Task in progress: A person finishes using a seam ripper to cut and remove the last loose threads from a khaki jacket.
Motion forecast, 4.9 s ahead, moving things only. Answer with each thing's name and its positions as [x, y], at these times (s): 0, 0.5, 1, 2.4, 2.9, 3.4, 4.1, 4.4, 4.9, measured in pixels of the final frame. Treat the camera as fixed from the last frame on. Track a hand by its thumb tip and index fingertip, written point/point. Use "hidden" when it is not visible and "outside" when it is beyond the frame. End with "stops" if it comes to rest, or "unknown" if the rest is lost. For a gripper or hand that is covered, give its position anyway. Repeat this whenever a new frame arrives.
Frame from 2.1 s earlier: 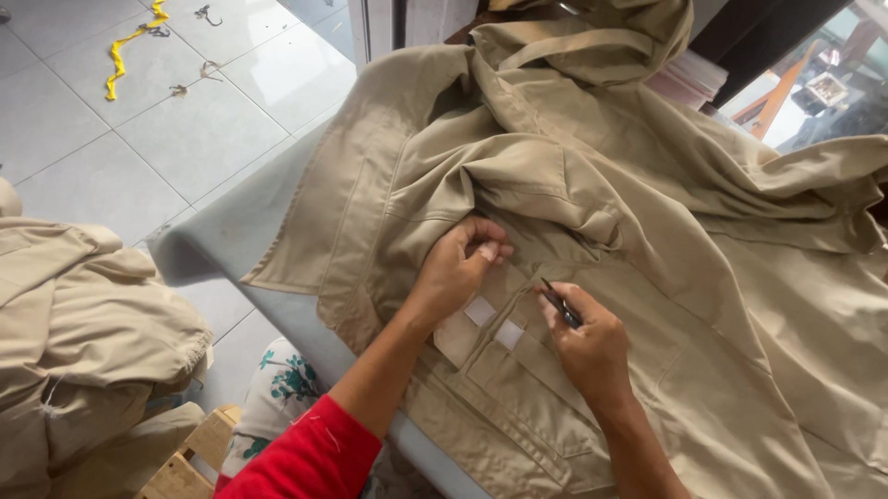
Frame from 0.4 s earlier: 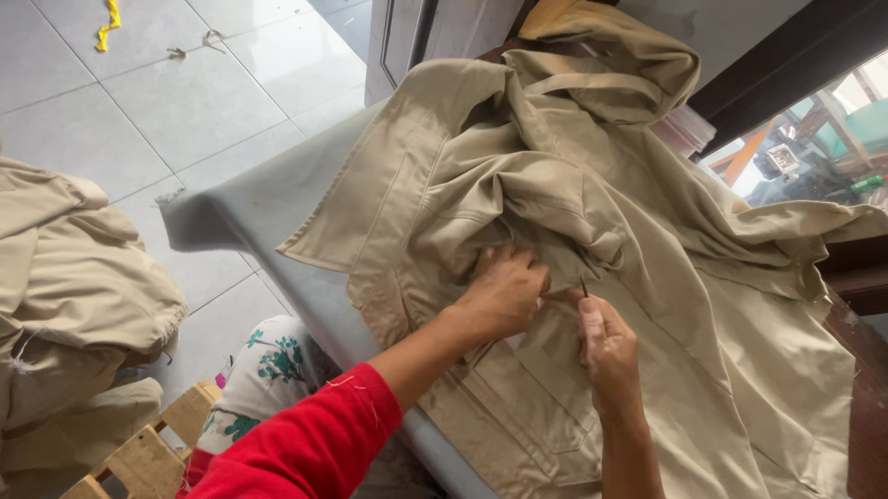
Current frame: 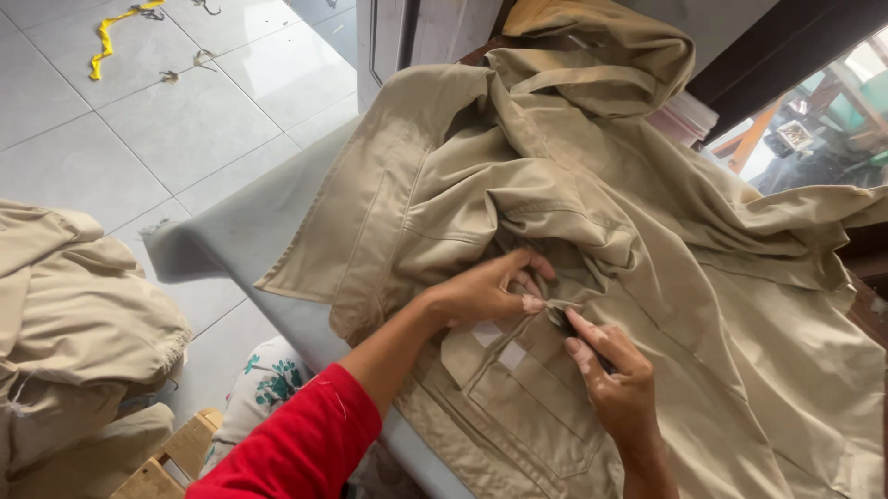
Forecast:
khaki jacket: [583, 270] [573, 275] [573, 277] [630, 289] [647, 299] [669, 361] [656, 319] [670, 323] [659, 331]
blue thread snips with black blades: [563, 322] [559, 323] [558, 323] hidden hidden hidden [639, 287] [658, 287] [662, 314]
left hand: [542, 314]/[552, 289] [540, 311]/[545, 297] [542, 310]/[543, 294] [537, 256]/[533, 189] [570, 198]/[563, 204] [568, 288]/[598, 260] [573, 284]/[579, 281] [565, 364]/[539, 362] [518, 352]/[511, 349]

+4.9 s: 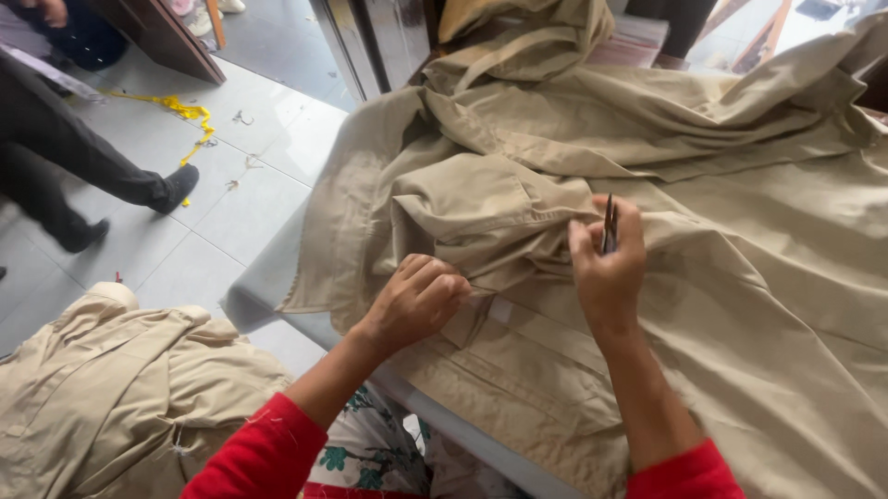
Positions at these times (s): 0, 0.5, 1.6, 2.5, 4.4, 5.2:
khaki jacket: [597, 243] [591, 257] [569, 282] [565, 285] [594, 260] [569, 284]
blue thread snips with black blades: [609, 227] [538, 339] [525, 382] [517, 380] outside outside
left hand: [469, 297]/[466, 297] [483, 347]/[469, 338] [479, 356]/[476, 360] [476, 359]/[474, 365] [450, 417]/[459, 396] [378, 287]/[375, 292]
right hand: [581, 230]/[599, 209] [497, 330]/[497, 330] [517, 396]/[528, 373] [507, 386]/[519, 367] outside outside

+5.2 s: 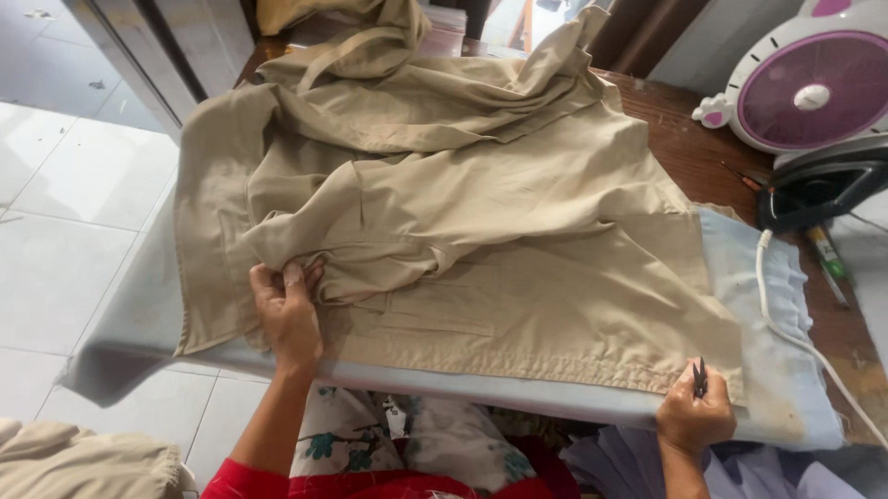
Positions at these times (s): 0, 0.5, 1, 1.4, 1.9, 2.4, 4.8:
khaki jacket: [458, 222] [455, 212] [471, 204] [485, 227] [476, 220] [429, 203] [412, 223]
blue thread snips with black blades: [699, 380] [696, 368] [692, 357] [684, 377] hidden hidden [723, 355]
left hand: [291, 272]/[290, 278] [338, 282]/[303, 272] [352, 277]/[335, 273] [339, 287]/[320, 293] [357, 289]/[333, 280] [360, 294]/[331, 276] [304, 350]/[286, 336]

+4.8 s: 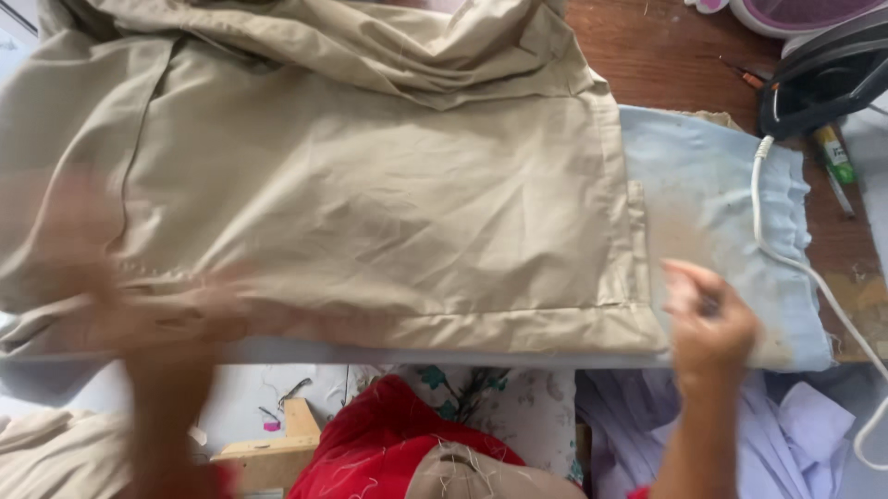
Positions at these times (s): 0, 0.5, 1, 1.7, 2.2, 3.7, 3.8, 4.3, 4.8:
khaki jacket: [347, 173] [347, 173] [347, 173] [347, 173] [361, 161] [292, 232] [292, 232] [336, 225] [352, 203]
blue thread snips with black blades: [708, 305] [573, 379] [577, 377] [390, 218] [587, 283] [632, 205] [598, 166] [683, 309] [728, 288]
left hand: [239, 343]/[214, 332] [443, 300]/[446, 258] [446, 304]/[447, 259] [442, 324]/[439, 278] [337, 295]/[354, 281] [91, 350]/[74, 326] [202, 329]/[206, 320] [401, 294]/[401, 286] [341, 98]/[341, 89]
right hand: [680, 291]/[669, 276] [544, 379]/[546, 350] [560, 376]/[559, 361] [422, 226]/[420, 206] [583, 269]/[589, 265] [611, 195]/[607, 198] [579, 158]/[579, 150] [653, 304]/[653, 301] [702, 277]/[693, 285]

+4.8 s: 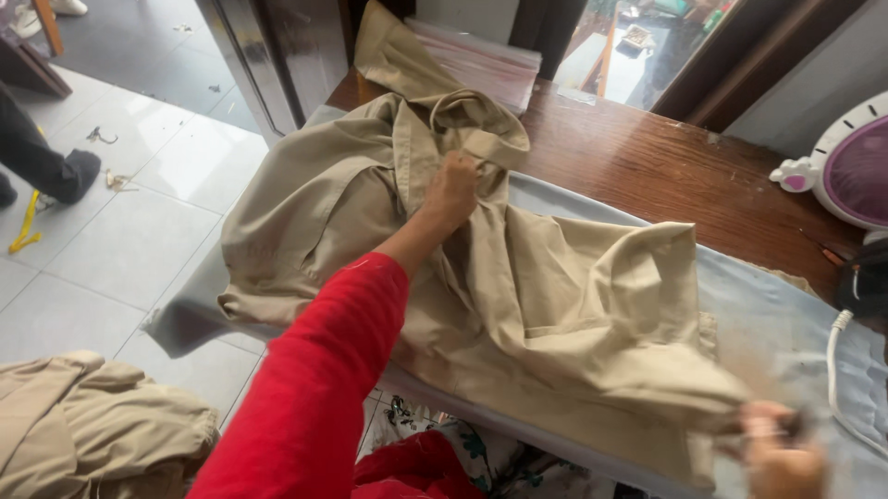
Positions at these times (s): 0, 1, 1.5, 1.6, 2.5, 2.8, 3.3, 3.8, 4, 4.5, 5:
khaki jacket: [472, 263] [478, 277] [449, 304] [446, 301] [490, 302] [485, 304] [461, 305] [439, 308] [443, 312] [386, 306] [421, 302]
blue thread snips with black blades: [791, 427] [622, 387] [482, 355] [481, 426] [707, 399] [763, 392] [763, 392] [763, 392] hidden hidden hidden
left hand: [472, 188]/[474, 182] [437, 291]/[427, 250] [445, 334]/[461, 349] [440, 335]/[450, 359] [418, 432]/[392, 442] [421, 451]/[402, 454] [441, 321]/[449, 291] [344, 428]/[290, 386] [338, 437]/[291, 407] [325, 434]/[297, 396] [228, 295]/[192, 258]
right hand: [764, 420]/[754, 426] [716, 338]/[733, 325] [494, 350]/[489, 349] [491, 431]/[503, 455] [788, 342]/[782, 332] [472, 345]/[495, 291] [446, 407]/[468, 354] [507, 242]/[504, 241] [474, 247]/[493, 264] [458, 375]/[474, 417] [472, 366]/[464, 358]

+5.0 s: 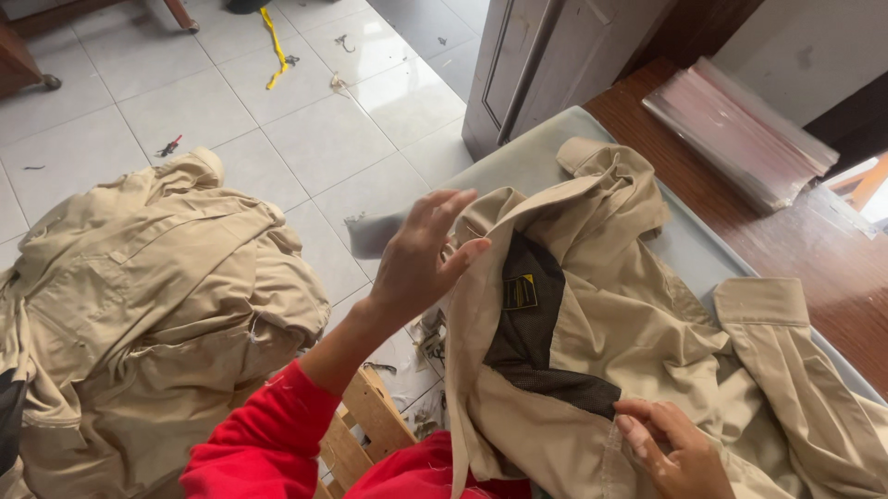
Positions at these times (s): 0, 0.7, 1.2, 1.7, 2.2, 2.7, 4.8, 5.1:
khaki jacket: [645, 353] [644, 358] [645, 375] [613, 334] [606, 305] [605, 353] [753, 335] [753, 335]
left hand: [485, 250]/[474, 203] [315, 281]/[295, 247] [490, 328]/[481, 334] [465, 314]/[474, 333] [440, 237]/[476, 245] [417, 205]/[420, 195] [560, 55]/[559, 52] [559, 406]/[622, 359]
right hand: [627, 431]/[619, 418] [628, 429]/[620, 412] [710, 436]/[699, 443] [650, 238]/[659, 236] unknown

